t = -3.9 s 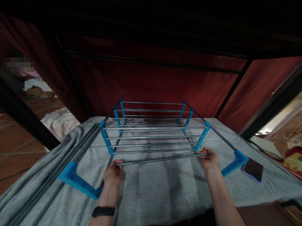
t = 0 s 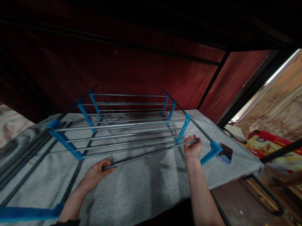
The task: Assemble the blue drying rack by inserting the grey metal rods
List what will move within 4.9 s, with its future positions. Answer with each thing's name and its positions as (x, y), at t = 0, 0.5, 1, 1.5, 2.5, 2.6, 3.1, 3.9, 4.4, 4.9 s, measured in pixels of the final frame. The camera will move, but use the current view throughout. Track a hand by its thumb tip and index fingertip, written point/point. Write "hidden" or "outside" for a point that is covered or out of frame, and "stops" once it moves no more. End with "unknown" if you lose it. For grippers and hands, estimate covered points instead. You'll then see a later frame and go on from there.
grey metal rod: (153, 153) (152, 151) (150, 152) (150, 150) (150, 150) (151, 150) (150, 151) (150, 150) (144, 149) (147, 148)
left hand: (115, 168)/(109, 169) (114, 167)/(111, 167) (112, 169)/(111, 168) (112, 168)/(110, 168) (112, 168)/(111, 169) (112, 168)/(111, 169) (113, 167)/(110, 168) (108, 167)/(105, 167) (99, 164)/(98, 160) (95, 159)/(91, 158)
right hand: (198, 137)/(195, 137) (195, 136)/(194, 135) (193, 136)/(193, 134) (192, 135)/(192, 135) (191, 134)/(191, 134) (191, 134)/(191, 134) (191, 134)/(192, 134) (193, 135)/(193, 135) (193, 137)/(193, 137) (192, 139)/(195, 138)

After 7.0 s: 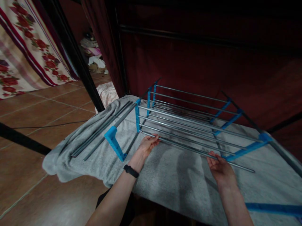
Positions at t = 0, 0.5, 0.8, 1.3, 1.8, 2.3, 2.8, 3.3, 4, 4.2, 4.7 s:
grey metal rod: (185, 148) (183, 148) (180, 147) (180, 149) (180, 149) (184, 150) (185, 150) (187, 150) (179, 144) stops
left hand: (160, 137)/(158, 136) (163, 141)/(161, 138) (165, 142)/(163, 139) (168, 143)/(167, 142) (167, 142)/(165, 143) (159, 137)/(157, 137) (153, 134)/(151, 134) (143, 130)/(148, 131) (134, 131)/(139, 131) stops
right hand: (215, 157)/(217, 156) (205, 155)/(206, 154) (201, 156)/(202, 155) (200, 157)/(201, 155) (195, 157)/(196, 155) (197, 156)/(198, 155) (200, 157)/(201, 155) (200, 156)/(201, 154) (218, 157)/(221, 156) (229, 157)/(230, 159) (237, 160)/(236, 162)

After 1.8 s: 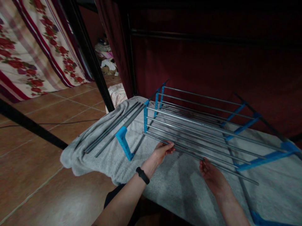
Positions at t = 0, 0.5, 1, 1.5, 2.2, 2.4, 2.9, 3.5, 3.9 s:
grey metal rod: (188, 153) (192, 153) (194, 154) (195, 154) (187, 147) (187, 148) (188, 149) (191, 150) (190, 150)
left hand: (174, 144)/(172, 145) (167, 139)/(164, 138) (160, 135)/(159, 135) (150, 131)/(155, 132) (141, 132)/(147, 132) (142, 132)/(147, 131) (143, 132)/(148, 132) (156, 135)/(154, 134) (160, 138)/(157, 136)
right hand: (204, 162)/(205, 159) (207, 160)/(208, 160) (210, 162)/(211, 161) (209, 161)/(211, 160) (230, 163)/(234, 163) (243, 165)/(244, 167) (253, 169)/(252, 171) (243, 170)/(246, 170) (243, 173)/(247, 172)

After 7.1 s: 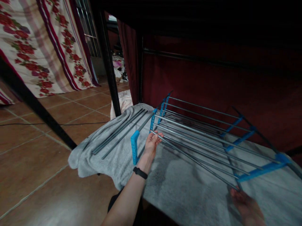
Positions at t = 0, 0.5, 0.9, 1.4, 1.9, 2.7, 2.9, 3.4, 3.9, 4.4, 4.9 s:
grey metal rod: (186, 155) (185, 154) (184, 150) (184, 150) (182, 152) (179, 154) (181, 154) (181, 154) (184, 155) stops
left hand: (159, 135)/(157, 133) (160, 136)/(158, 134) (162, 139)/(162, 136) (165, 141)/(164, 139) (174, 146)/(171, 146) (179, 153)/(177, 151) (179, 153)/(177, 151) (177, 150)/(177, 150) (177, 151)/(178, 151) (176, 150)/(177, 150) (189, 157)/(186, 155)
right hand: (240, 195)/(243, 190) (239, 193)/(245, 189) (239, 183)/(247, 184) (239, 179)/(247, 184) (238, 185)/(243, 183) (234, 183)/(238, 181) (225, 176)/(230, 177) (216, 170)/(222, 173) (215, 168)/(220, 172) (217, 168)/(221, 173) (216, 175)/(219, 174)

